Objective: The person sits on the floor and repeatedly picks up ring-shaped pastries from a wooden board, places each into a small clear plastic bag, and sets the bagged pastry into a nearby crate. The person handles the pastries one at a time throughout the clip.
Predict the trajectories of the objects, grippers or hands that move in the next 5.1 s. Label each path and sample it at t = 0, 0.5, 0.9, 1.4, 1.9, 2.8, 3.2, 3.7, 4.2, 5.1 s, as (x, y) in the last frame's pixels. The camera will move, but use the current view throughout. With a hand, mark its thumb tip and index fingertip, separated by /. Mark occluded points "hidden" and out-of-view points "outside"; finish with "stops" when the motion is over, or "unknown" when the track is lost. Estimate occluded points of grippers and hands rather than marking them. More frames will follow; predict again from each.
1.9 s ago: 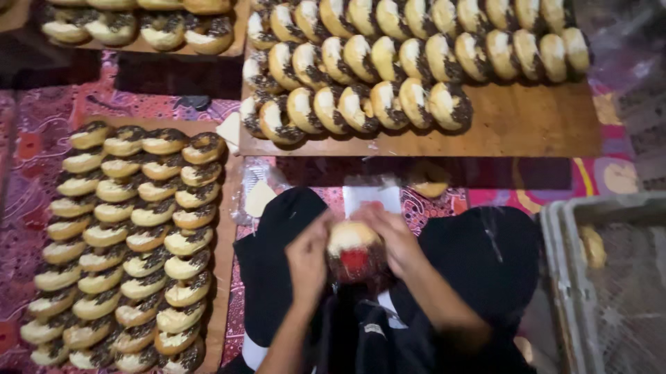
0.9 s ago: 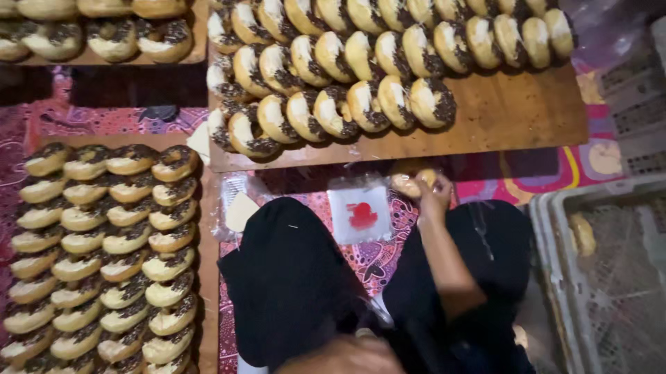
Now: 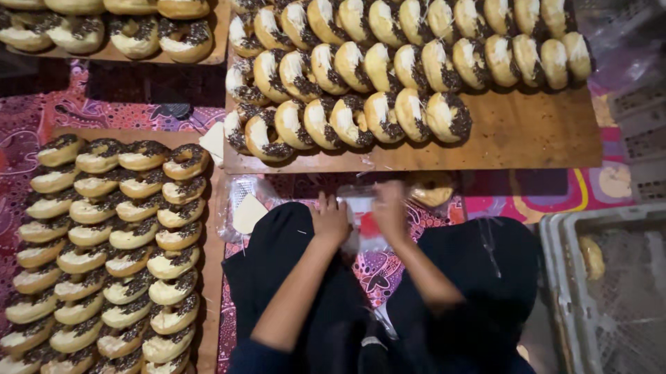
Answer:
ring pastry with chocolate sprinkles: (447, 117) (447, 117) (447, 117) (447, 132) (469, 163) (432, 276) (418, 243) (423, 285) (440, 360) (349, 282)
clear plastic bag with red logo: (363, 221) (366, 230) (369, 230) (333, 237) (349, 239) (431, 267) (433, 260) (431, 295) outside (351, 288)
left hand: (350, 227)/(341, 200) (341, 217)/(342, 198) (339, 205)/(298, 186) (297, 212)/(312, 212) (320, 222)/(325, 218) (395, 251)/(385, 212) (400, 241)/(418, 228) (402, 267)/(390, 241) (414, 312)/(412, 309) (314, 266)/(320, 258)
right hand: (380, 202)/(379, 188) (343, 211)/(348, 207) (361, 214)/(355, 210) (431, 131)/(492, 104) (446, 187)/(519, 166) (407, 284)/(500, 241) (418, 266)/(494, 226) (439, 256)/(431, 250) (436, 299)/(440, 292) (372, 246)/(360, 244)

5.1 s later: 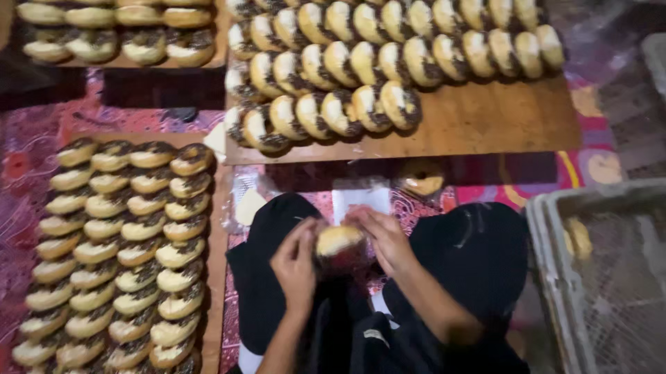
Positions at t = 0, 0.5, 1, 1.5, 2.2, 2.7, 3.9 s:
bagged ring pastry: (423, 180) (423, 180) (434, 172) (446, 213) (615, 213) (611, 221) (611, 221)
ring pastry with chocolate sprinkles: (339, 244) (310, 250) (432, 168) (442, 211) (636, 209) (630, 219) (630, 219)
clear plastic bag with red logo: (339, 246) (310, 250) (432, 168) (442, 211) (636, 209) (630, 219) (630, 219)
clear plastic bag with red logo: (361, 203) (361, 203) (361, 203) (361, 203) (361, 203) (361, 203) (300, 212)
left hand: (309, 237)/(314, 231) (288, 261)/(284, 256) (410, 156)/(393, 159) (404, 210)/(406, 198) (375, 237)/(375, 220) (351, 208)/(338, 179) (276, 199)/(292, 192)
right hand: (363, 218)/(352, 217) (337, 253)/(339, 254) (437, 160)/(441, 160) (441, 221)/(439, 203) (590, 214)/(649, 195) (448, 202)/(449, 187) (394, 116)/(437, 89)

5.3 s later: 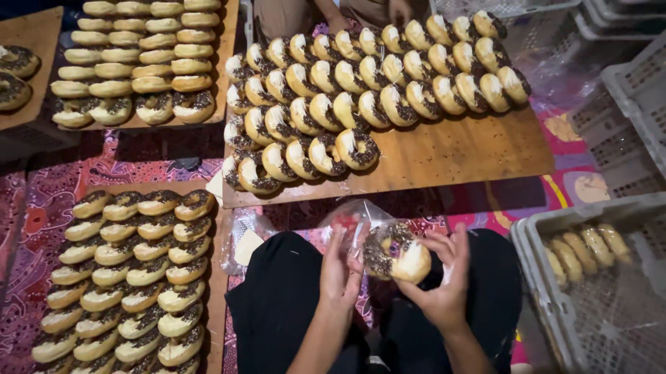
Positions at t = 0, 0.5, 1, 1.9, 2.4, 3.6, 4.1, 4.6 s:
ring pastry with chocolate sprinkles: (396, 253) (385, 241) (358, 249) (364, 266) (366, 266) (397, 321) (360, 344) (294, 263)
clear plastic bag with red logo: (354, 229) (375, 227) (362, 250) (370, 267) (370, 266) (394, 318) (360, 344) (293, 263)
left hand: (336, 229)/(339, 214) (372, 239)/(367, 223) (350, 251)/(363, 247) (360, 267)/(370, 263) (362, 265)/(373, 262) (380, 310)/(385, 293) (363, 320)/(375, 312) (263, 287)/(263, 284)
right hand: (398, 276)/(461, 222) (382, 274)/(443, 217) (438, 275)/(464, 250) (467, 293)/(511, 245) (449, 302)/(502, 238) (393, 300)/(398, 291) (371, 350)/(358, 321) (312, 266)/(309, 264)

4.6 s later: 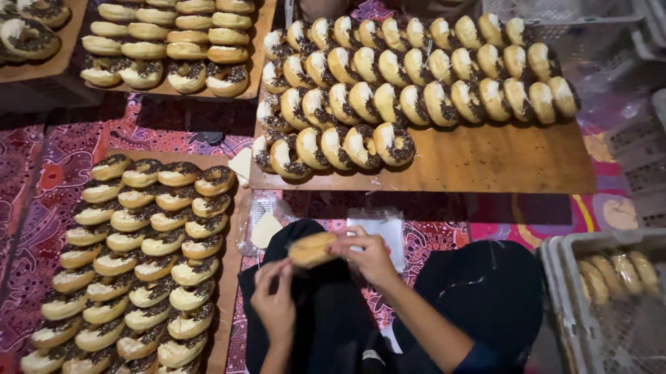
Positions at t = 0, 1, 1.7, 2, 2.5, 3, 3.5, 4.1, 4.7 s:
ring pastry with chocolate sprinkles: (314, 249) (435, 210) stops
ring pastry with chocolate sprinkles: (393, 143) (393, 143) (393, 143) (393, 143) (393, 143) (392, 135) (431, 174) (418, 239) (406, 254)
clear plastic bag with red logo: (314, 249) (435, 210) stops
clear plastic bag with red logo: (379, 231) (376, 234) (376, 239) (377, 242) (371, 251) (312, 249) (368, 227) (410, 226) (406, 256)
left hand: (287, 271)/(287, 267) (359, 227)/(359, 208) (358, 233)/(356, 213) (360, 234)/(356, 213) (346, 230)/(350, 228) (285, 240)/(302, 236) (354, 218)/(362, 215) (390, 230)/(397, 221) (392, 238)/(396, 231)
right hand: (338, 255)/(334, 253) (383, 217)/(390, 207) (359, 228)/(365, 220) (357, 233)/(359, 228) (374, 290)/(372, 250) (374, 150)/(419, 111) (414, 190)/(479, 174) (409, 271)/(484, 224) (425, 250)/(422, 240)

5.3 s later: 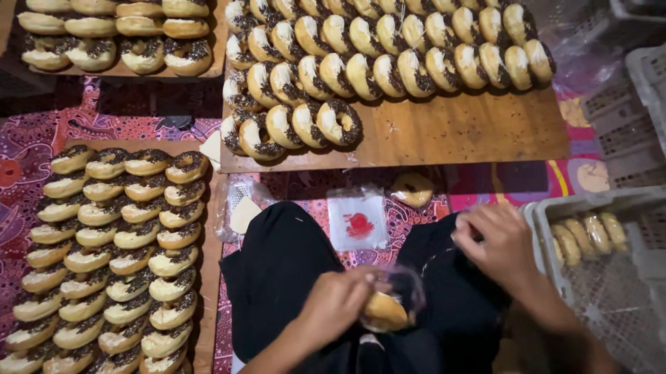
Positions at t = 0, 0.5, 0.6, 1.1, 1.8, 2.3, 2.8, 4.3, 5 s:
ring pastry with chocolate sprinkles: (385, 310) (371, 291) (360, 303) (351, 268) (319, 247) (416, 183) stops
ring pastry with chocolate sprinkles: (338, 123) (338, 123) (338, 123) (338, 123) (338, 123) (338, 123) (338, 123) (359, 211) (360, 203)
clear plastic bag with red logo: (391, 303) (377, 284) (369, 300) (350, 270) (318, 246) (416, 183) stops
clear plastic bag with red logo: (357, 221) (357, 221) (357, 221) (357, 221) (357, 221) (353, 205) (353, 203) (290, 181) (362, 201)
left hand: (374, 276)/(386, 273) (350, 275)/(364, 270) (355, 290)/(374, 288) (321, 245)/(328, 240) (299, 267)/(296, 251) (337, 220)/(335, 193) (341, 212)/(332, 180) (269, 191)/(291, 179) (354, 207)/(362, 203)
right hand: (439, 238)/(446, 237) (463, 223)/(467, 215) (456, 266)/(439, 221) (369, 225)/(349, 232) (339, 240)/(338, 230) (367, 193)/(366, 182) (342, 210)/(348, 209) (357, 233)/(412, 170) (394, 238)/(382, 210)

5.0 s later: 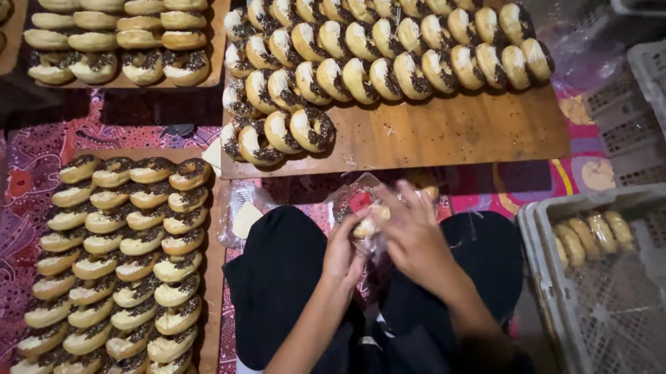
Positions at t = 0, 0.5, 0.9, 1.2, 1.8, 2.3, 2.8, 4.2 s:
ring pastry with chocolate sprinkles: hidden hidden hidden hidden hidden hidden (420, 199) (606, 273)
ring pastry with chocolate sprinkles: (420, 188) (420, 188) (420, 188) (420, 188) (420, 188) (420, 188) (423, 194) (610, 267)
ring pastry with chocolate sprinkles: (362, 211) (375, 245) (401, 282) (366, 294) (347, 269) (309, 260) (427, 187) (615, 259)
clear plastic bag with red logo: hidden hidden hidden hidden hidden hidden (420, 199) (606, 273)
clear plastic bag with red logo: (420, 188) (420, 188) (420, 188) (420, 188) (420, 188) (420, 188) (423, 194) (610, 267)
clear plastic bag with red logo: (360, 208) (375, 243) (402, 281) (374, 288) (353, 269) (311, 257) (430, 184) (616, 257)
left hand: (357, 216)/(365, 212) (356, 235)/(336, 216) (385, 262)/(396, 268) (344, 293)/(364, 282) (309, 251)/(319, 246) (291, 276)/(291, 272) (407, 171)/(403, 172) (318, 232)/(315, 221)
right hand: (396, 244)/(383, 218) (391, 249)/(387, 235) (405, 275)/(399, 262) (468, 260)/(465, 216) (360, 237)/(344, 243) (335, 265)/(338, 261) (436, 178)/(441, 180) (580, 263)/(600, 245)

